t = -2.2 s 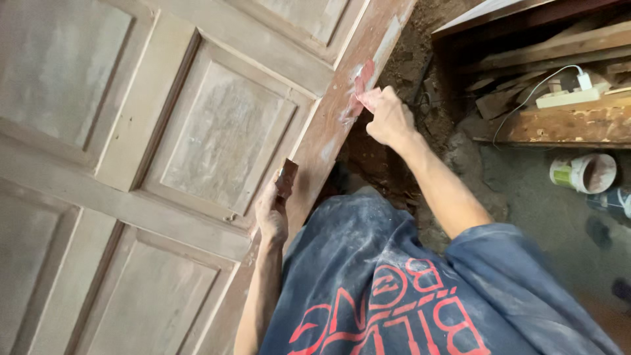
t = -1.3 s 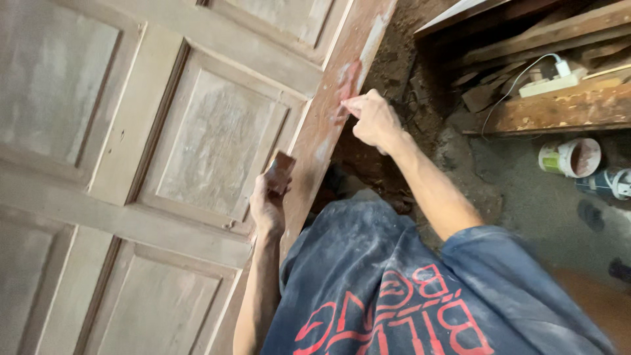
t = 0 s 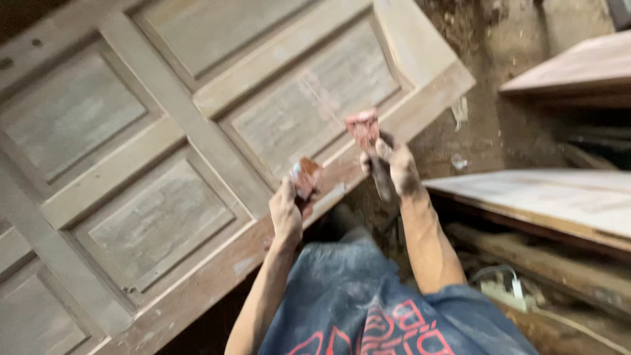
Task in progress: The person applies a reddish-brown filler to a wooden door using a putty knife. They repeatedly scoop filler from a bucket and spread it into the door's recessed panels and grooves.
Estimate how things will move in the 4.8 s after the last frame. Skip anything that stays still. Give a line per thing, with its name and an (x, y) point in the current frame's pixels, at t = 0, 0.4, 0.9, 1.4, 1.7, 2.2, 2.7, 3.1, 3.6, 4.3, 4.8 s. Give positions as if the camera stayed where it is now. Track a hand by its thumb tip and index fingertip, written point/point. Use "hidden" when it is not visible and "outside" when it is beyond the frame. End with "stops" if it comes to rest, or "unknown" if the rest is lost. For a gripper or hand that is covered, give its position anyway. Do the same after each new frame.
putty knife with dark handle: (373, 150) (388, 71) outside outside outside outside outside outside outside outside outside
rusty filler-covered scraper blade: (305, 178) (314, 94) outside outside outside outside outside outside stops
left hand: (285, 179)/(307, 185) (297, 97)/(315, 97) outside/(309, 6) (311, 3)/(316, 16) outside/(314, 12) outside/(312, 11) (309, 0)/(314, 12) outside/(313, 8) outside/(310, 6) outside/(313, 4) outside/(315, 6)
right hand: (381, 142)/(366, 133) (398, 57)/(387, 53) outside outside outside outside outside outside outside outside outside

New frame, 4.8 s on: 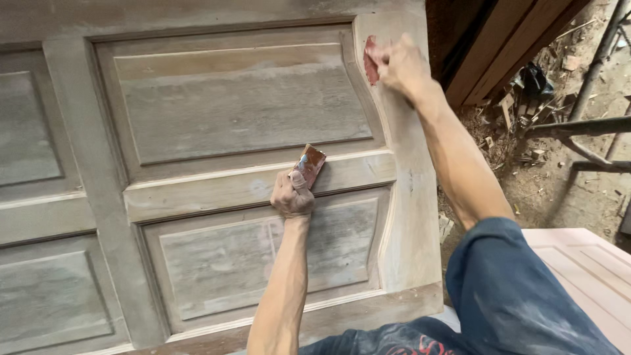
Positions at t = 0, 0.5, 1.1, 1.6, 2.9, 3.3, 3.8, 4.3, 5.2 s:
putty knife with dark handle: (383, 58) (349, 125) (346, 108) (346, 106) (412, 190) (413, 191) (361, 299) (352, 334) (412, 293)
rusty filler-covered scraper blade: (310, 166) (307, 171) (307, 175) (307, 175) (313, 257) (309, 265) (303, 275) (333, 290) (327, 287)
left hand: (295, 171)/(299, 170) (292, 174)/(295, 172) (293, 177)/(297, 175) (293, 177)/(297, 178) (291, 259)/(305, 259) (290, 268)/(307, 266) (290, 286)/(299, 271) (320, 298)/(325, 283) (319, 293)/(320, 279)
right hand: (381, 62)/(371, 60) (349, 108)/(371, 103) (347, 94)/(372, 101) (351, 90)/(367, 102) (412, 197)/(405, 184) (404, 203)/(406, 189) (354, 295)/(341, 274) (343, 330)/(336, 314) (409, 287)/(404, 276)

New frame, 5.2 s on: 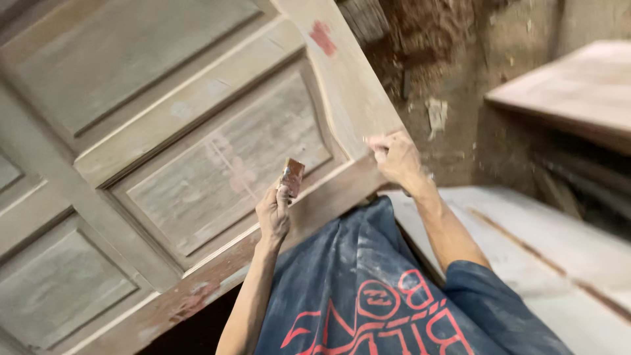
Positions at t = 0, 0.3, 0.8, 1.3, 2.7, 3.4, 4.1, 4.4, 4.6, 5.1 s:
putty knife with dark handle: (385, 149) (338, 57) (324, 60) (347, 64) (391, 189) (400, 198) (350, 59) (333, 65) (337, 48) (328, 35)
rusty filler-covered scraper blade: (292, 178) (284, 178) (268, 162) (267, 159) (334, 185) (334, 175) (276, 179) (278, 173) (276, 175) (278, 169)
left hand: (283, 185)/(285, 176) (273, 188)/(275, 178) (263, 172)/(267, 165) (258, 168)/(263, 162) (324, 185)/(328, 194) (323, 176)/(329, 185) (264, 188)/(281, 186) (267, 185)/(284, 185) stops
right hand: (379, 145)/(370, 137) (336, 62)/(327, 46) (320, 49)/(308, 37) (344, 60)/(339, 71) (385, 193)/(396, 182) (397, 185)/(393, 174) (353, 69)/(334, 58) (332, 70)/(318, 69) (337, 61)/(335, 61) (337, 53)/(320, 49)

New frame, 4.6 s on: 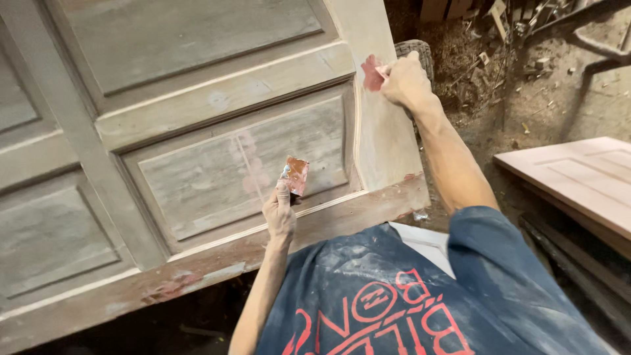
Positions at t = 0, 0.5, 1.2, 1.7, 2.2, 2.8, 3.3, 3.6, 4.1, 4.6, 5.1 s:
putty knife with dark handle: (390, 75) (388, 61) (410, 39) (376, 54) (359, 124) (261, 236) (216, 299) (196, 316) outside outside (35, 257)
rusty filler-covered scraper blade: (295, 177) (298, 172) (301, 174) (301, 175) (283, 176) (191, 246) (160, 295) (148, 317) outside outside (3, 309)
left hand: (284, 184)/(299, 189) (287, 184)/(301, 191) (287, 182)/(302, 184) (291, 183)/(306, 187) (273, 183)/(288, 184) (190, 267)/(199, 250) (173, 307)/(158, 293) (162, 324)/(146, 318) outside outside outside/(7, 307)
right hand: (387, 87)/(383, 86) (391, 80)/(375, 70) (408, 69)/(383, 65) (376, 65)/(360, 61) (340, 119)/(336, 109) (237, 235)/(234, 221) (195, 302)/(190, 292) (174, 318)/(171, 307) outside outside/(48, 350) (6, 255)/(9, 242)

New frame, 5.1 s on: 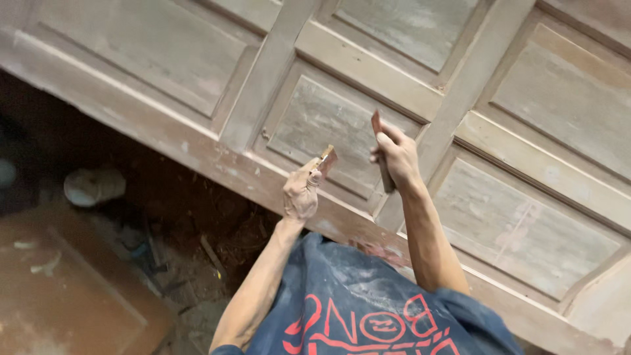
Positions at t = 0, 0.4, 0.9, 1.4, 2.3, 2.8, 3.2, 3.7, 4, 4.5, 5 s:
putty knife with dark handle: (382, 152) (357, 83) (363, 94) (363, 93) (328, 34) (325, 55) (319, 80) (224, 112) (255, 136) (209, 167) (277, 70)
rusty filler-covered scraper blade: (325, 161) (290, 115) (282, 93) (282, 89) (275, 82) (272, 86) (262, 83) (211, 90) (179, 115) (161, 142) (136, 47)
left hand: (318, 172)/(317, 159) (278, 118)/(284, 113) (266, 84)/(276, 87) (270, 83)/(277, 87) (260, 77)/(272, 85) (261, 81)/(271, 87) (245, 77)/(258, 87) (185, 90)/(219, 108) (153, 128)/(182, 131) (148, 158)/(161, 144) (112, 45)/(136, 54)
right hand: (378, 135)/(371, 123) (349, 91)/(360, 78) (360, 87)/(357, 81) (359, 81)/(358, 74) (329, 51)/(322, 38) (318, 67)/(320, 60) (318, 83)/(323, 84) (223, 116)/(216, 99) (251, 146)/(245, 128) (195, 164)/(193, 144) (274, 69)/(277, 49)

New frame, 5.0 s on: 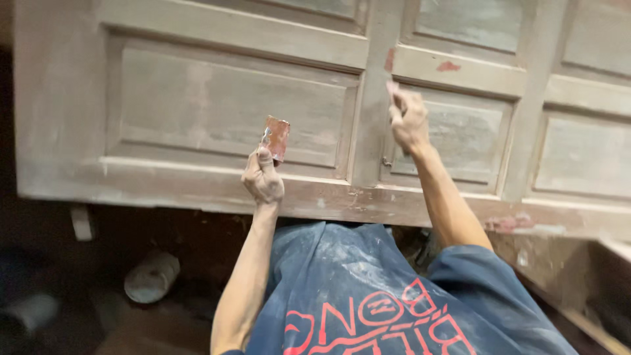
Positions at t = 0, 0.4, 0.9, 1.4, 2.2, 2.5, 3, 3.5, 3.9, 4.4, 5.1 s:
putty knife with dark handle: (396, 106) (395, 92) (393, 94) (386, 81) (389, 63) (400, 65) (376, 82) (319, 167) (334, 309) outside outside
rusty filler-covered scraper blade: (275, 139) (296, 96) (295, 101) (297, 97) (299, 98) (301, 100) (298, 101) (263, 144) (287, 289) outside outside
left hand: (263, 148)/(267, 144) (284, 101)/(287, 105) (287, 101)/(288, 103) (287, 100)/(288, 102) (290, 102)/(290, 103) (291, 103)/(291, 105) (288, 106)/(292, 113) (252, 150)/(259, 149) (280, 306)/(281, 289) outside outside
right hand: (392, 107)/(391, 88) (393, 99)/(389, 89) (392, 81)/(386, 72) (386, 72)/(377, 57) (393, 80)/(376, 65) (398, 74)/(379, 64) (376, 84)/(366, 81) (305, 159)/(304, 147) (320, 310)/(313, 290) outside outside

